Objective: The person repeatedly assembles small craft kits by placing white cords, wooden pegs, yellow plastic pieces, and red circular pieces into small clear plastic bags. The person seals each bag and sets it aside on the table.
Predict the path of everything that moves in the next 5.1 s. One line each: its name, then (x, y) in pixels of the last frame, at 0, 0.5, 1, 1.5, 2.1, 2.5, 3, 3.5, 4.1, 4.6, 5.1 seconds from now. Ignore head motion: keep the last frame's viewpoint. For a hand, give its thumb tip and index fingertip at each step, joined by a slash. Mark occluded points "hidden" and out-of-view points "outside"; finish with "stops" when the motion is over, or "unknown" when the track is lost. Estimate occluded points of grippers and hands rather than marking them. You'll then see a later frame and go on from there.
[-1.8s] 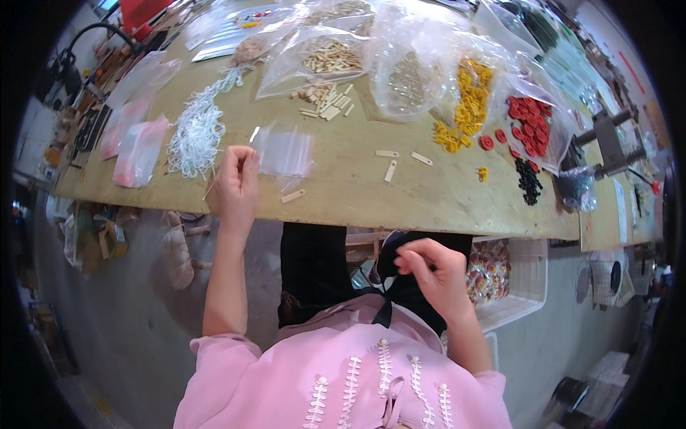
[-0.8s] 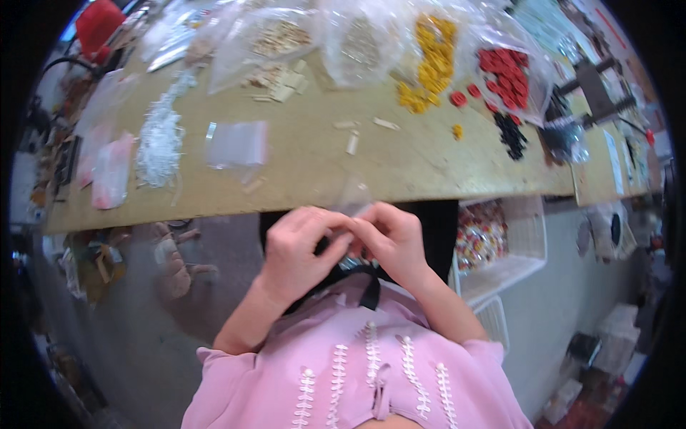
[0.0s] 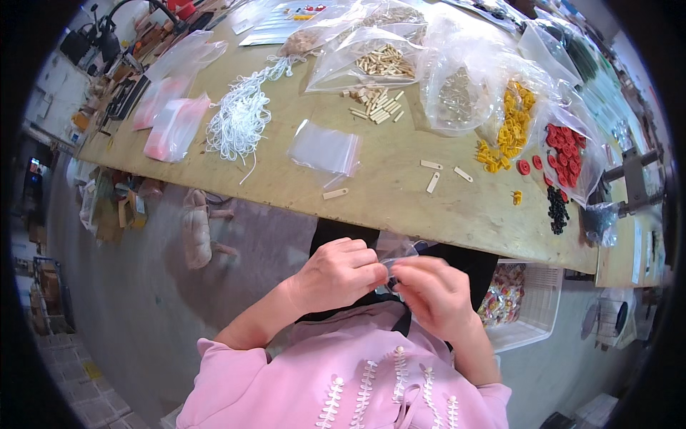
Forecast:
small clear zip bag: (394, 257) (392, 276) (394, 279) (388, 274) (387, 258) (367, 276) (379, 267) (389, 260) (398, 250) stops
single white cord: hidden hidden (234, 110) (225, 106) (390, 250) (367, 276) (378, 269) (382, 266) hidden hidden hidden
small wooden block: hidden hidden hidden hidden hidden hidden (340, 90) (317, 103) (392, 242) (401, 251) hidden
wooden peg: hidden hidden hidden hidden hidden (357, 114) (357, 114) (357, 114) (357, 114) (353, 112) (377, 140)
left hand: (381, 279)/(378, 275) (239, 123)/(240, 121) (230, 105)/(230, 108) (218, 101)/(221, 92) (376, 256)/(389, 256) (349, 268)/(358, 259) (343, 96)/(343, 82) (318, 108)/(321, 102) (384, 246)/(406, 234) (346, 114)/(345, 108) (377, 146)/(376, 141)
right hand: (402, 277)/(401, 267) (411, 290)/(403, 281) (410, 287)/(405, 281) (404, 285)/(401, 277) (394, 280)/(391, 266) (384, 293)/(380, 280) (393, 285)/(390, 276) (400, 280)/(398, 271) (398, 270)/(398, 257) (407, 274)/(405, 261) (410, 271)/(408, 257)

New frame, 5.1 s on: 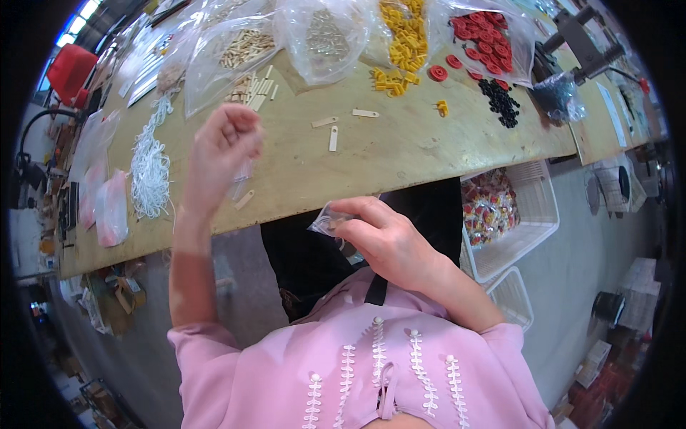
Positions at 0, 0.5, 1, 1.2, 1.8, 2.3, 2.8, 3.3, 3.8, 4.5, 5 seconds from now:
small clear zip bag: (328, 222) (338, 221) (372, 213) (372, 210) (378, 206) (372, 214) (387, 207) (400, 193) (395, 201) (410, 194) (402, 202)
wooden peg: (255, 131) (292, 119) hidden hidden hidden hidden hidden hidden hidden hidden hidden
flat wooden strip with hole: (325, 121) (325, 121) (326, 136) (333, 142) (377, 196) hidden hidden hidden hidden hidden hidden
flat wooden strip with hole: (333, 138) (333, 138) (333, 138) (339, 143) (389, 198) hidden hidden hidden hidden hidden hidden
small metal pins: hidden hidden hidden hidden hidden hidden (318, 52) (400, 171) hidden hidden hidden
yellow plastic piece: hidden hidden hidden hidden hidden hidden hidden (393, 85) (393, 85) (422, 173) (419, 200)
left hand: (259, 136)/(256, 132) (308, 126)/(305, 119) (324, 144)/(315, 141) (329, 143)/(320, 135) (369, 195)/(366, 176) (310, 69)/(312, 65) (318, 57)/(316, 49) (390, 167)/(398, 149) (378, 101)/(383, 85) (400, 178)/(414, 155) (394, 180)/(410, 165)
right hand: (353, 240)/(341, 229) (358, 240)/(349, 229) (384, 237)/(380, 225) (385, 233)/(383, 223) (391, 225)/(385, 211) (396, 228)/(392, 220) (406, 226)/(406, 217) (414, 217)/(414, 202) (411, 225)/(409, 213) (420, 216)/(420, 202) (414, 224)/(411, 212)

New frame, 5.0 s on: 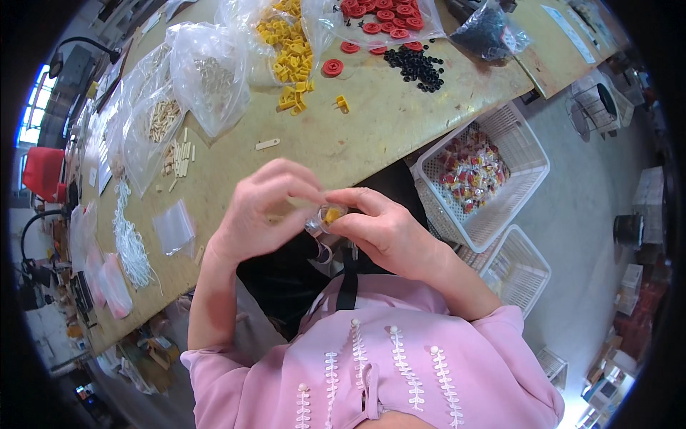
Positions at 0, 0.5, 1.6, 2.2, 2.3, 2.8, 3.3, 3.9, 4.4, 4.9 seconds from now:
small clear zip bag: (325, 219) (336, 212) (338, 204) (366, 191) (367, 191) (373, 192) (355, 206) (360, 197) (386, 188) (379, 187)
yellow plastic piece: (332, 216) (342, 211) (338, 202) (373, 189) (373, 189) (380, 190) hidden hidden hidden hidden
yellow plastic piece: (285, 104) (291, 113) (348, 197) (386, 181) (387, 181) (392, 184) (366, 200) (374, 190) (381, 185) (390, 180)
red plastic wheel: (332, 68) (332, 68) (332, 68) (343, 47) (343, 47) (323, 65) (352, 203) (359, 197) (387, 189) (379, 185)
red plastic wheel: (349, 47) (349, 47) (349, 47) (349, 47) (350, 45) (328, 69) (354, 205) (360, 200) (391, 189) (381, 186)
small black rings: hidden hidden hidden hidden hidden hidden hidden hidden (395, 75) (374, 184)
left hand: (306, 202)/(313, 183) (301, 118)/(286, 102) (314, 118)/(316, 102) (349, 51)/(340, 42) (348, 53)/(340, 43) (325, 77)/(320, 63) (342, 208)/(352, 191) (345, 155)/(347, 146) (393, 78)/(388, 70) (364, 192)/(378, 162)
right hand: (346, 236)/(334, 227) (353, 229)/(347, 220) (349, 222)/(344, 214) (376, 214)/(374, 204) (377, 215)/(376, 203) (387, 212)/(383, 200) (367, 223)/(356, 210) (378, 216)/(369, 204) (400, 205)/(397, 196) (392, 206)/(387, 195)

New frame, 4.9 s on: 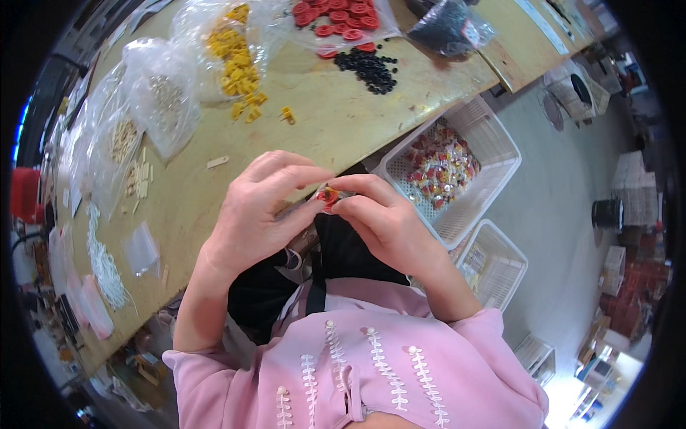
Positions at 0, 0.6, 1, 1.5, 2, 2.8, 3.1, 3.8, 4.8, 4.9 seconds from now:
small clear zip bag: (328, 198) (275, 260) (268, 270) (271, 273) hidden hidden hidden hidden hidden hidden
tangled bunch of white cords: (104, 268) (104, 268) (104, 268) (104, 268) (104, 268) (115, 272) (115, 274) (115, 274) (95, 276) (89, 277)
yellow plastic piece: (332, 194) (283, 267) hidden hidden hidden hidden hidden hidden hidden hidden
red plastic wheel: (327, 197) (267, 268) hidden hidden hidden hidden hidden hidden hidden hidden
red plastic wheel: (327, 199) (263, 273) hidden hidden hidden hidden hidden hidden hidden hidden
left hand: (312, 206)/(322, 175) (257, 253)/(261, 252) (263, 268)/(257, 267) (264, 271)/(253, 276) (226, 289)/(221, 296) (136, 288)/(126, 278) (97, 212)/(88, 206) (98, 191)/(94, 184) (69, 217)/(70, 215) (60, 226)/(62, 223)
right hand: (343, 217)/(336, 207) (288, 243)/(287, 233) (276, 253)/(272, 251) (280, 260)/(272, 259) (437, 170)/(431, 163) (171, 268)/(157, 254) (157, 266)/(144, 263) (149, 277)/(137, 273) (140, 274)/(127, 274) (139, 273)/(126, 271)

